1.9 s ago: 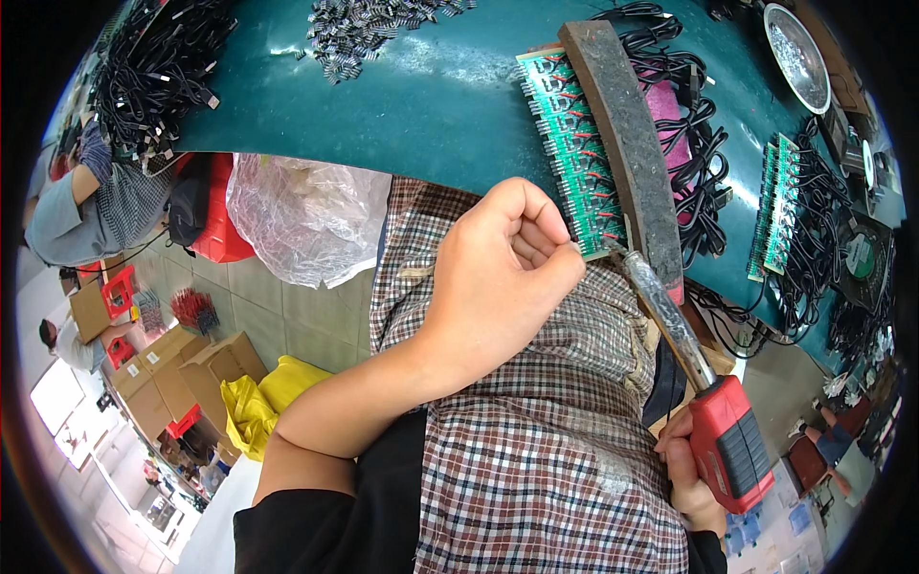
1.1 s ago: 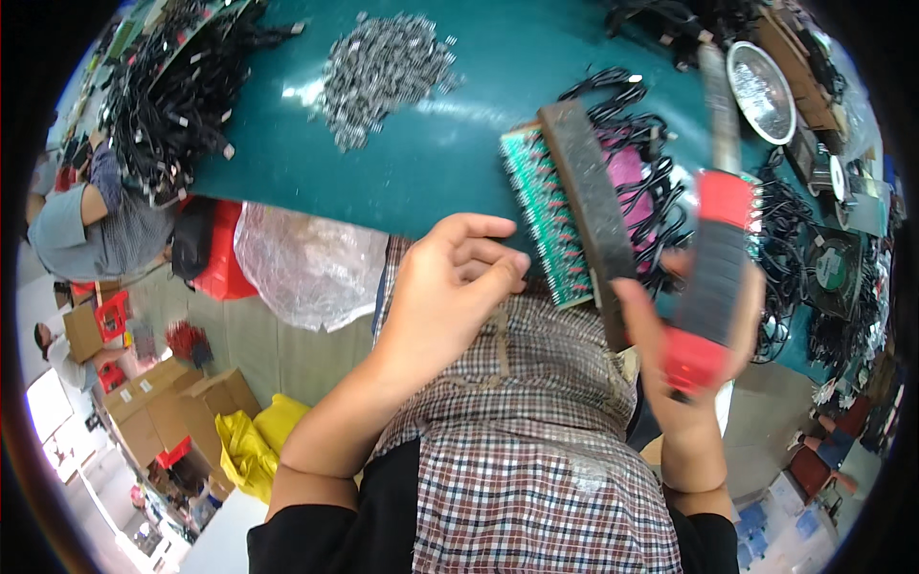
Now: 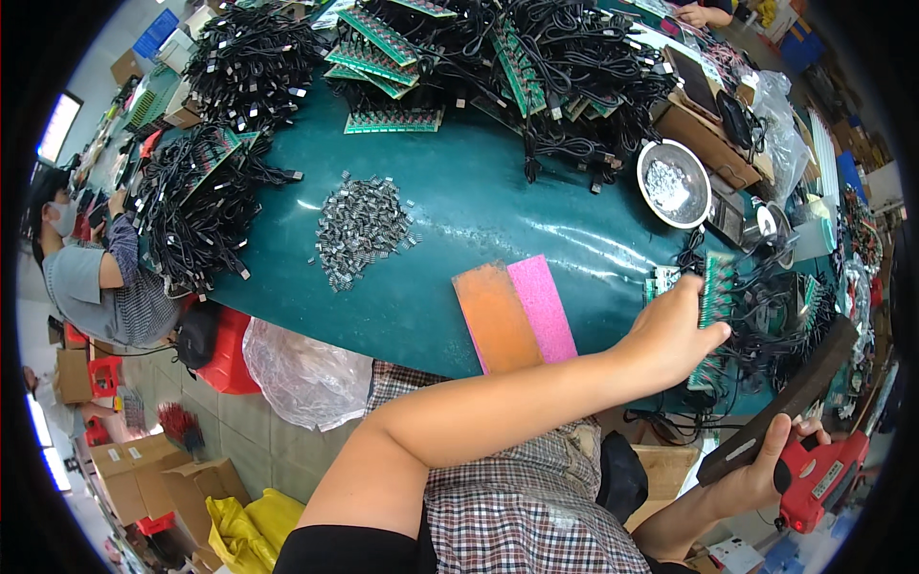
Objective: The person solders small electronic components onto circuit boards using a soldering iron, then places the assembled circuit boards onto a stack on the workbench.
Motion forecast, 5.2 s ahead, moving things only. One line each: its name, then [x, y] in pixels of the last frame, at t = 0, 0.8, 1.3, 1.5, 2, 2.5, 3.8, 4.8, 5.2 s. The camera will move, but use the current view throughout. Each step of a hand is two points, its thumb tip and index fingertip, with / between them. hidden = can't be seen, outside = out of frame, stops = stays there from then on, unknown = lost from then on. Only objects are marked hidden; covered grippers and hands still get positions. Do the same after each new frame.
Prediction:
red soldering gun: [821, 478] [788, 441] [800, 432] [800, 430] [783, 426] [652, 380] [650, 393] [699, 407] [710, 423]
dark metal weight bar: [787, 402] [745, 378] [752, 374] [754, 376] [714, 380] [566, 356] [519, 334] stops
green circuit board strip with black cables: hidden hidden outside [650, 208] [510, 323] [495, 338] stops
left hand: [720, 328]/[704, 293] outside outside [656, 208]/[635, 211] [511, 328]/[506, 328] [497, 349]/[487, 365] [416, 244]/[403, 247] [425, 337]/[412, 317] [399, 294]/[387, 275]
right hand: [781, 415]/[824, 423] [739, 397]/[775, 395] [745, 385]/[782, 390] [750, 396]/[789, 385] [705, 401]/[764, 381] [548, 395]/[621, 351] [574, 397]/[602, 360] [626, 415]/[657, 382] [639, 423]/[673, 394]

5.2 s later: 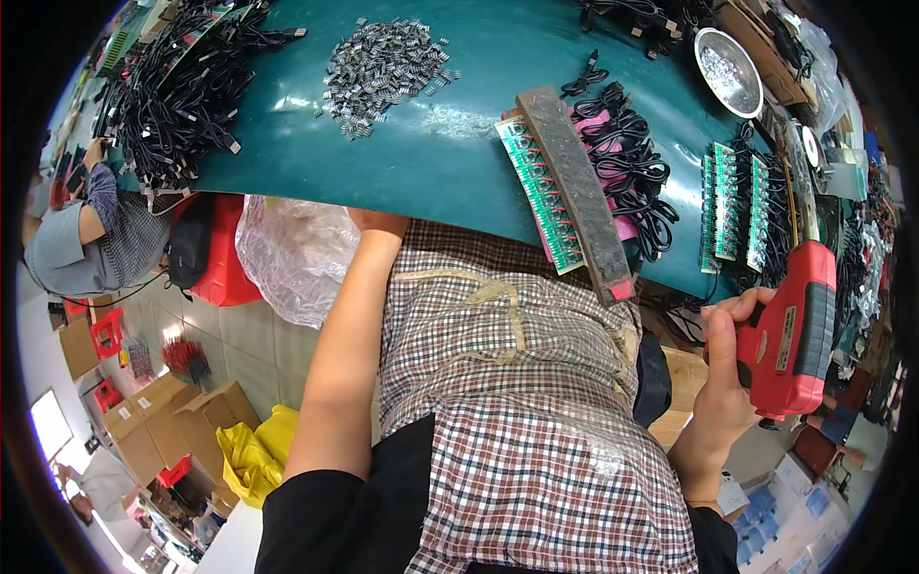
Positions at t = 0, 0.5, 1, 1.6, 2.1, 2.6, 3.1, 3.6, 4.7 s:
red soldering gun: [791, 323] [807, 313] [799, 324] [767, 300] [760, 286] [831, 264] [831, 196] [806, 258] [724, 294]
small pin connector: hidden hidden hidden hidden hidden hidden [435, 141] [500, 171] [513, 154]
left hand: [409, 170]/[394, 150] [437, 169]/[431, 144] [451, 189]/[443, 168] [391, 192]/[385, 184] [386, 131]/[378, 134] [369, 118]/[359, 113] [424, 132]/[429, 130] [491, 170]/[488, 161] [503, 157]/[501, 148]
right hand: [715, 313]/[753, 283] [731, 300]/[773, 266] [723, 314]/[762, 279] [676, 296]/[713, 255] [668, 297]/[708, 250] [776, 250]/[789, 231] [792, 180]/[797, 172] [762, 300]/[757, 248] [673, 365]/[663, 299]

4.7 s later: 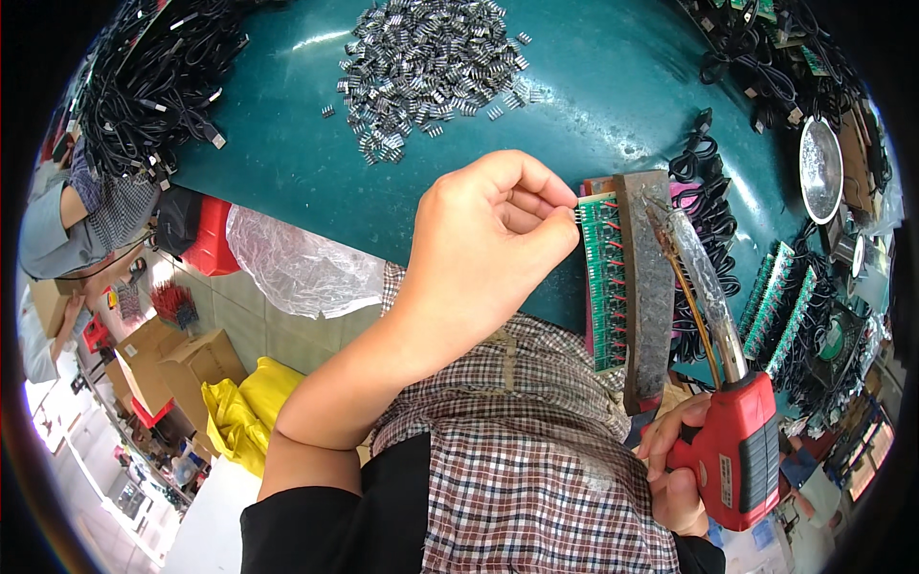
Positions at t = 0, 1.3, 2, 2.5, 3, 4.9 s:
red soldering gun: [735, 438] [711, 423] [707, 418] [708, 421] [708, 416] [708, 423]
right hand: [667, 493]/[681, 410] [638, 438]/[644, 425] [636, 436]/[640, 418] [638, 435]/[643, 423] [635, 434]/[640, 419] [635, 442]/[654, 433]

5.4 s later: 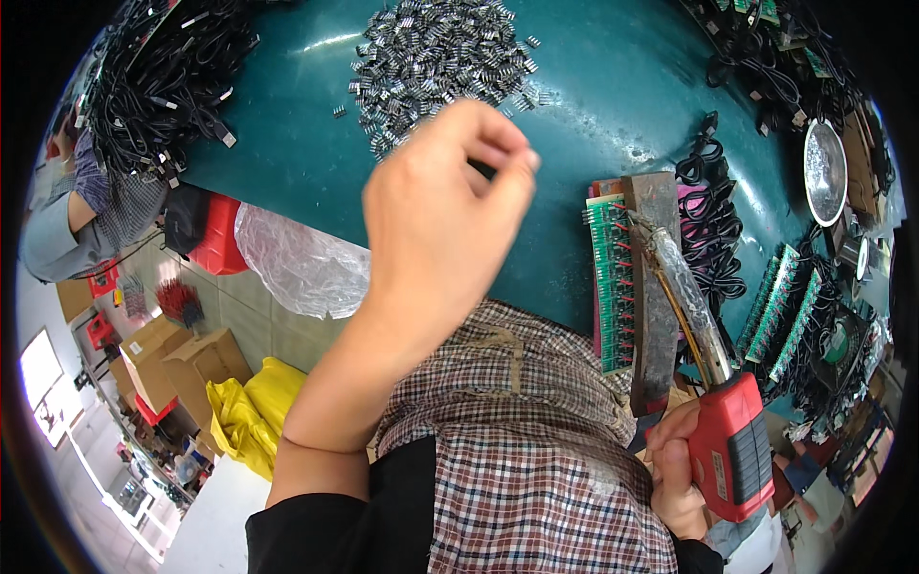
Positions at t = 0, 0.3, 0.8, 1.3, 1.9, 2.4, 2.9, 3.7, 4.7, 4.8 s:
red soldering gun: [728, 435] [726, 443] [724, 448] [723, 448] [716, 445] [712, 434] [711, 430] [710, 433] stops
small pin connector: hidden hidden [542, 198] [575, 235] [588, 234] [588, 231] [587, 230] [588, 230] hidden hidden
left hand: [528, 161]/[512, 150] [494, 112]/[482, 110] [531, 194]/[522, 186] [563, 231]/[568, 216] [573, 236]/[555, 209] [568, 233]/[553, 208] stops
right hand: [658, 451]/[674, 436] [668, 450]/[675, 440] [655, 460]/[673, 442] [668, 451]/[672, 440] [649, 451]/[671, 429] [642, 444]/[664, 439] [637, 447]/[645, 435] stops

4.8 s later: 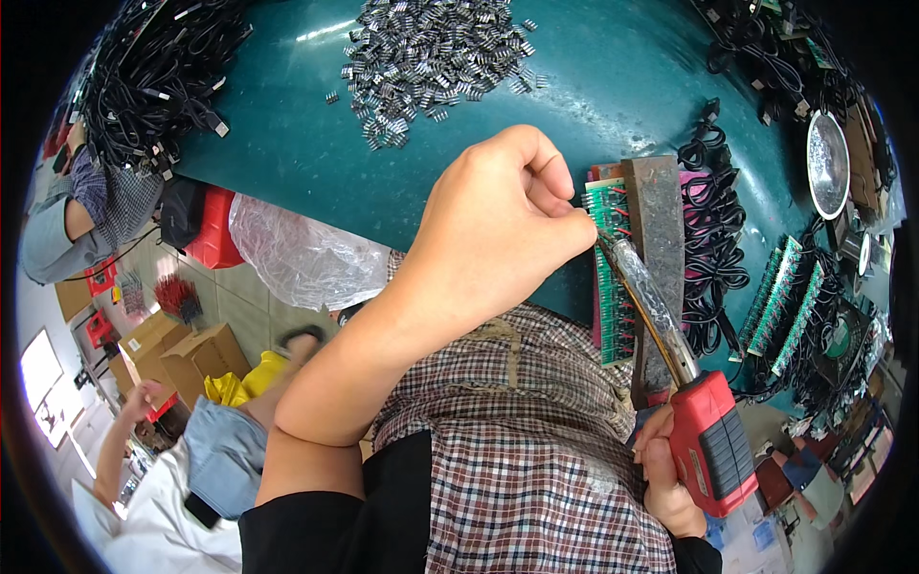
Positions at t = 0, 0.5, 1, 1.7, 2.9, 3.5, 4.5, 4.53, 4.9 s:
small pin connector: hidden hidden hidden [521, 163] [579, 237] [589, 236] [590, 236] [591, 236] hidden
left hand: [567, 219]/[549, 193] [572, 216]/[555, 193] [506, 92]/[494, 91] [506, 166]/[509, 153] [567, 239]/[565, 218] [574, 239]/[557, 215] stops
right hand: [638, 442]/[642, 433] [640, 444]/[646, 445] [634, 446]/[662, 425] [641, 446]/[669, 419] [628, 445]/[661, 417] [637, 447]/[659, 415] [639, 446]/[644, 434] stops

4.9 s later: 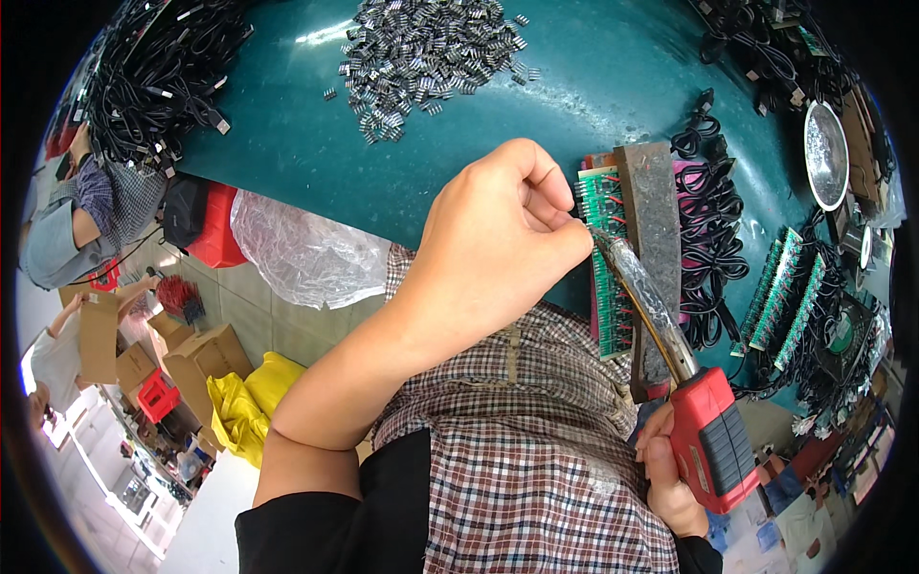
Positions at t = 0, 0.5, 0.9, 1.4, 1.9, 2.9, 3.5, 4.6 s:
small pin connector: hidden hidden hidden hidden hidden [527, 182] [558, 227] [580, 247]
left hand: [569, 227]/[552, 205] [571, 227]/[552, 206] [570, 226]/[551, 206] [571, 225]/[552, 205] [523, 94]/[519, 81] [505, 186]/[508, 177] [544, 231]/[543, 219] [565, 248]/[565, 232]
right hand: [640, 448]/[645, 429] [639, 450]/[645, 433] [642, 447]/[650, 433] [644, 448]/[656, 441] [645, 448]/[652, 437] [640, 451]/[652, 440] [644, 450]/[656, 439] [634, 456]/[666, 431]

